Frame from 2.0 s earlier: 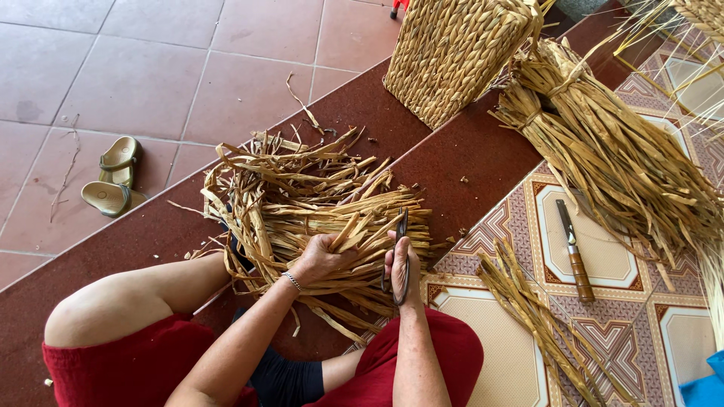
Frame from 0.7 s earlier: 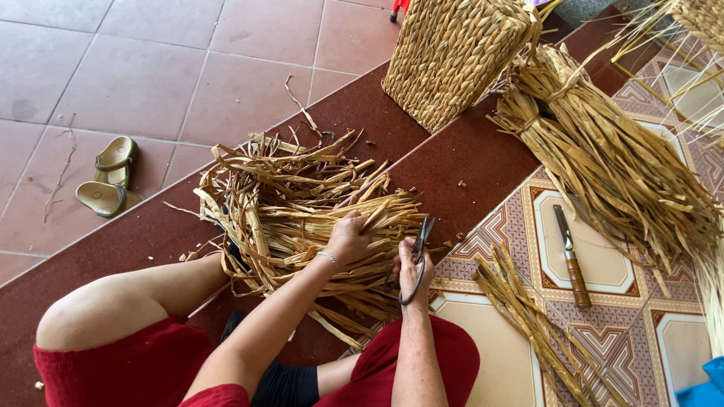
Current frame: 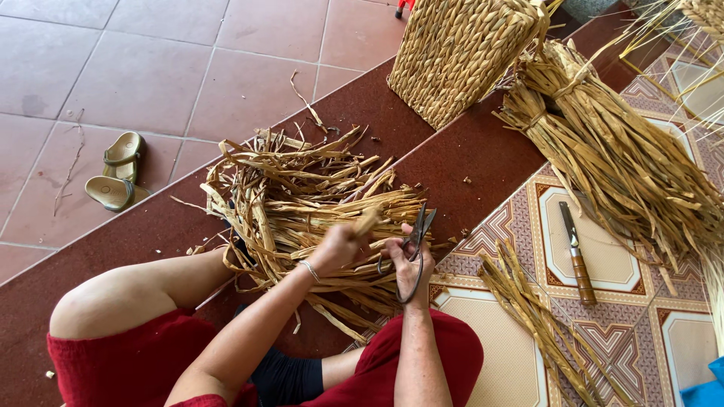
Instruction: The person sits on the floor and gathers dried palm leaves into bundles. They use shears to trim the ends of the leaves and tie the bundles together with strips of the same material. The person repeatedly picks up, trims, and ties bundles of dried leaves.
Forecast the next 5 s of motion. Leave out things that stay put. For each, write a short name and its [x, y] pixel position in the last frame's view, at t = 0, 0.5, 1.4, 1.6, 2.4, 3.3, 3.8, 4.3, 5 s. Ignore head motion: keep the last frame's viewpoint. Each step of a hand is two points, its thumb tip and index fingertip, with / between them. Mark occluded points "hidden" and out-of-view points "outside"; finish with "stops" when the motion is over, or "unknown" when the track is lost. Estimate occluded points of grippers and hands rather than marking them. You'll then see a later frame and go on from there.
dark metal shears: [414, 246] [418, 248] [395, 254] [393, 252] [371, 273] [346, 268] [345, 269] [348, 271] [406, 257]
handful of dried palm leaves: [358, 230] [358, 210] [355, 218] [356, 218] [325, 191] [251, 138] [340, 116] [208, 113] [302, 227]
left hand: [367, 239]/[372, 235] [372, 216]/[361, 212] [373, 228]/[376, 222] [373, 228]/[376, 222] [342, 193]/[343, 197] outside/[170, 66] [340, 3]/[335, 1] [309, 22]/outside [333, 232]/[336, 231]
right hand: [394, 243]/[404, 229] [418, 234]/[409, 231] [392, 245]/[386, 230] [393, 246]/[384, 233] [358, 262]/[360, 260] [344, 279]/[348, 263] [339, 276]/[341, 254] [340, 282]/[346, 258] [393, 253]/[396, 245]

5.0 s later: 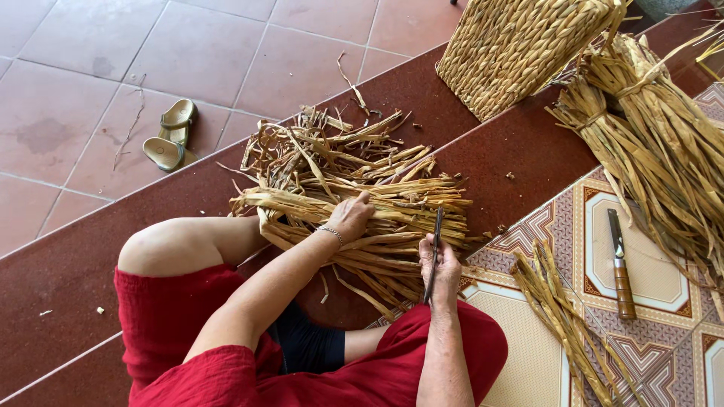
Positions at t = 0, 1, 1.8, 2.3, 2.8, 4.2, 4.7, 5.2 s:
dark metal shears: [436, 251] [390, 258] [401, 257] [457, 259] [432, 260] [402, 257] stops
handful of dried palm leaves: [334, 210] [357, 215] [358, 219] [380, 220] [380, 208] [375, 212] stops
left hand: [363, 219]/[366, 217] [379, 229]/[380, 231] [377, 231]/[381, 229] [385, 226]/[381, 226] [394, 220]/[397, 213] [394, 221]/[396, 221] [395, 226]/[397, 225] [394, 230]/[397, 227]
right hand: [423, 245]/[426, 238] [387, 252]/[380, 239] [408, 249]/[387, 246] [481, 250]/[445, 242] [445, 248]/[419, 241] [403, 250]/[392, 252] [402, 251]/[393, 249] [411, 248]/[394, 251]

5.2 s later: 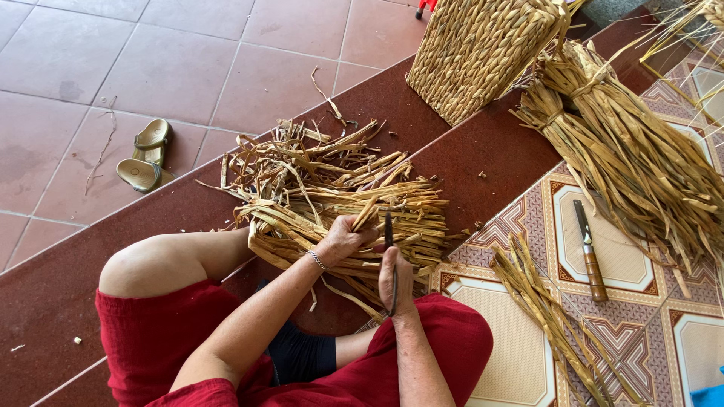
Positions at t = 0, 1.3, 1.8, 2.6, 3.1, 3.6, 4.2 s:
dark metal shears: [390, 254] [395, 255] [391, 254] [396, 255] [411, 256] [463, 262] [392, 260]
handful of dried palm leaves: [360, 219] [364, 211] [362, 212] [364, 217] [362, 223] [387, 247] [361, 214]
left hand: [378, 232]/[382, 229] [384, 219]/[389, 213] [382, 218]/[387, 220] [384, 231]/[387, 230] [381, 233]/[386, 230] [384, 254]/[383, 248] [383, 226]/[373, 234]
right hand: [395, 247]/[380, 252] [392, 245]/[386, 240] [387, 247]/[383, 252] [392, 242]/[384, 251] [403, 242]/[396, 241] [465, 244]/[455, 241] [387, 248]/[382, 244]

